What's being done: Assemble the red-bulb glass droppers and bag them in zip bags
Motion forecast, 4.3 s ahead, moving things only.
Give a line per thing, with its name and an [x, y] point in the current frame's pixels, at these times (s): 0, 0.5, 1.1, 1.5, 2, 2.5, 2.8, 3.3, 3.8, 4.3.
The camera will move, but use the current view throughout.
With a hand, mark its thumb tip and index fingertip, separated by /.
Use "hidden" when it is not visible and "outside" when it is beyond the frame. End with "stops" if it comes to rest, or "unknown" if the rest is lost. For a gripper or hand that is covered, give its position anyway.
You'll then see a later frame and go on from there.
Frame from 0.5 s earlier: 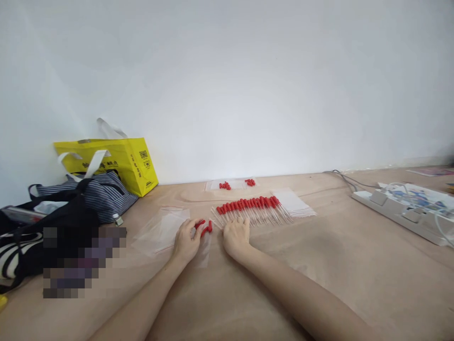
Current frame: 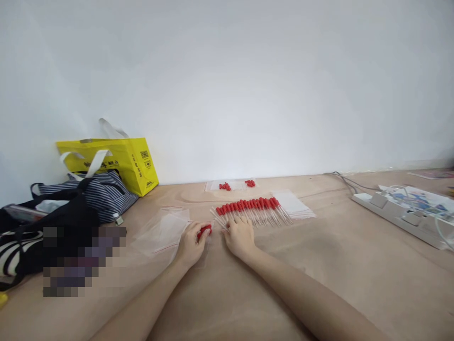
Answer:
red rubber bulb: [202, 230] [208, 233] [222, 241] [225, 248] [227, 250] [227, 251] [228, 250] [275, 201] [276, 202] hidden
glass dropper tube: [221, 223] [225, 223] [236, 243] [237, 249] [237, 250] [237, 251] [238, 252] [281, 211] [283, 213] hidden
left hand: [208, 229]/[212, 227] [212, 235]/[213, 232] [224, 242]/[227, 240] [229, 249]/[230, 252] [231, 251]/[232, 254] [230, 251]/[226, 258] [229, 250]/[228, 254] [210, 238]/[211, 225] [203, 232]/[204, 226] [203, 228]/[205, 230]
right hand: [225, 231]/[229, 229] [235, 229]/[235, 230] [245, 248]/[236, 249] [248, 249]/[240, 253] [244, 250]/[238, 254] [245, 251]/[242, 255] [243, 254]/[240, 255] [276, 210]/[274, 213] [253, 215]/[253, 217] [218, 218]/[220, 218]

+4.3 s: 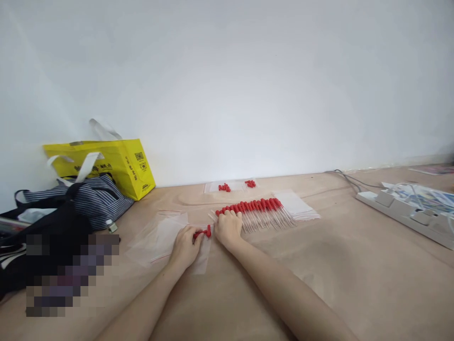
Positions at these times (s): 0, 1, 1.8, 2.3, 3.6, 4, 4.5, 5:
red rubber bulb: [199, 233] [226, 245] [231, 253] [231, 259] hidden hidden hidden hidden
glass dropper tube: [214, 219] [244, 239] [241, 252] [240, 257] hidden hidden hidden hidden
red rubber bulb: [209, 230] [209, 230] [209, 230] [209, 230] [207, 231] [204, 229] [203, 228] [223, 239]
glass dropper tube: hidden hidden hidden hidden hidden [214, 216] [225, 215] [251, 232]
left hand: [202, 233]/[205, 235] [226, 246]/[231, 244] [231, 253]/[233, 256] [232, 258]/[235, 264] [209, 235]/[212, 230] [200, 234]/[205, 232] [199, 232]/[204, 227] [223, 241]/[228, 240]
right hand: [219, 221]/[220, 221] [257, 246]/[250, 248] [256, 252]/[248, 256] [250, 255]/[247, 263] [235, 217]/[237, 217] [217, 217]/[218, 217] [232, 218]/[231, 219] [263, 240]/[257, 241]

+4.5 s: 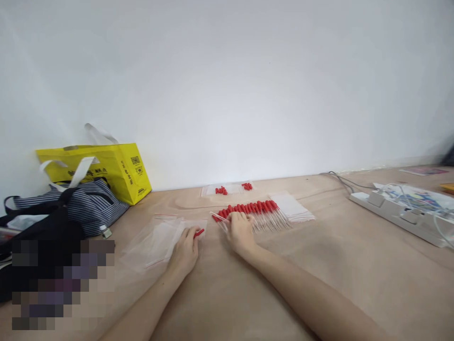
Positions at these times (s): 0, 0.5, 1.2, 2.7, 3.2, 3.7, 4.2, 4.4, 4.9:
red rubber bulb: [199, 232] [220, 243] [220, 246] [226, 260] [231, 263] [205, 224] [211, 217] stops
glass dropper tube: [221, 219] [248, 235] [236, 247] [237, 259] [237, 261] [216, 235] [220, 231] stops
clear zip bag: [192, 225] [192, 225] [192, 225] [192, 225] [192, 225] [192, 225] [195, 230] [196, 232] [199, 237]
left hand: [195, 236]/[200, 231] [219, 245]/[224, 244] [222, 247]/[226, 245] [229, 260]/[231, 264] [230, 260]/[233, 264] [205, 223]/[208, 227] [209, 220]/[215, 215] [204, 221]/[209, 215] [195, 252]/[192, 256]
right hand: [229, 221]/[228, 223] [259, 242]/[253, 244] [246, 253]/[240, 257] [244, 255]/[247, 268] [241, 257]/[243, 271] [259, 236]/[256, 233] [259, 236]/[256, 234] [260, 239]/[256, 239] [259, 246]/[257, 251]

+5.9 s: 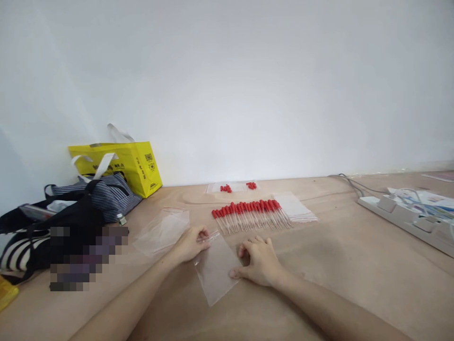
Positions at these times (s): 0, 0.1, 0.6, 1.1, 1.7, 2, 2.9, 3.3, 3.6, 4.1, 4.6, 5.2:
red rubber bulb: [214, 214] [214, 214] [214, 214] [214, 214] [214, 214] [214, 214] [210, 216] [191, 232] [204, 250] [234, 252] stops
glass dropper tube: [221, 225] [221, 225] [221, 225] [221, 225] [221, 225] [221, 225] [217, 228] [206, 237] [222, 252] [246, 253] [253, 251] [249, 251]
clear zip bag: [217, 268] [225, 268] [250, 253] [251, 251] [255, 251] [254, 249] [247, 250] [248, 250] [248, 252] [245, 254] [247, 253] [241, 254]
left hand: [208, 244]/[208, 237] [211, 250]/[210, 244] [248, 248]/[235, 246] [233, 258]/[240, 258] [239, 272]/[253, 264] [237, 279]/[252, 270] [210, 217]/[212, 217] [191, 232]/[194, 235] [200, 252]/[204, 256] [231, 257]/[230, 254] [235, 258]/[230, 256] [212, 219]/[216, 213]
right hand: [232, 278]/[242, 260] [243, 274]/[248, 254] [246, 278]/[242, 230] [247, 283]/[243, 231] [248, 283]/[243, 232] [247, 282]/[241, 229] [246, 283]/[238, 235] [245, 280]/[238, 234] [242, 282]/[238, 234] [234, 283]/[230, 236] [257, 279]/[247, 233] [251, 281]/[240, 236]

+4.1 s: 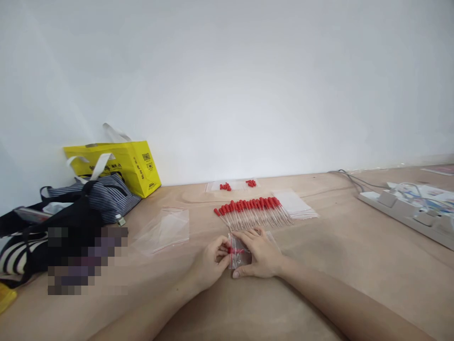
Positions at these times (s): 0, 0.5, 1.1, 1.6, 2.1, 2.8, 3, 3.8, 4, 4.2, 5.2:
red-bulb glass dropper: [222, 219] [222, 219] [222, 219] [217, 221] [189, 234] [217, 247] [235, 245] [239, 247] stops
red-bulb glass dropper: hidden hidden hidden hidden [224, 219] [224, 219] [224, 219] [224, 219] [224, 218] [223, 216] [215, 252]
left hand: [231, 255]/[231, 252] [236, 256]/[230, 255] [212, 218]/[216, 212] [208, 215]/[210, 216] [176, 232]/[182, 232] [202, 253]/[210, 250] [222, 251]/[224, 248] [220, 227]/[218, 225] [227, 216]/[221, 215] [226, 213]/[221, 208] [214, 253]/[215, 243]
right hand: [235, 282]/[231, 235] [258, 277]/[248, 231] [252, 280]/[241, 234] [250, 281]/[238, 237] [251, 280]/[239, 238] [250, 280]/[239, 238] [250, 280]/[238, 238] [254, 277]/[245, 236] stops

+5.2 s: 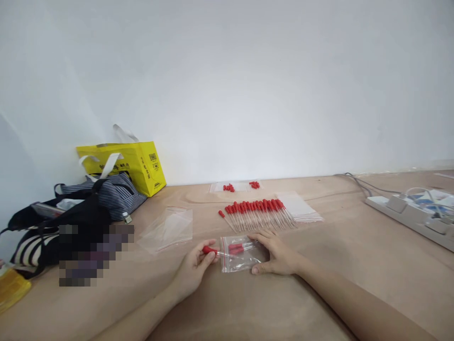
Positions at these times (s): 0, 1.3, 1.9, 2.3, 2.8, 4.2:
red-bulb glass dropper: [218, 252] [239, 246] stops
red-bulb glass dropper: [227, 222] [227, 222] [224, 221] [195, 244] [205, 240] [244, 239]
left hand: [216, 253]/[217, 243] [226, 255]/[224, 254] [219, 217]/[220, 219] [185, 242]/[187, 245] [197, 241]/[200, 244] [234, 237]/[235, 232]

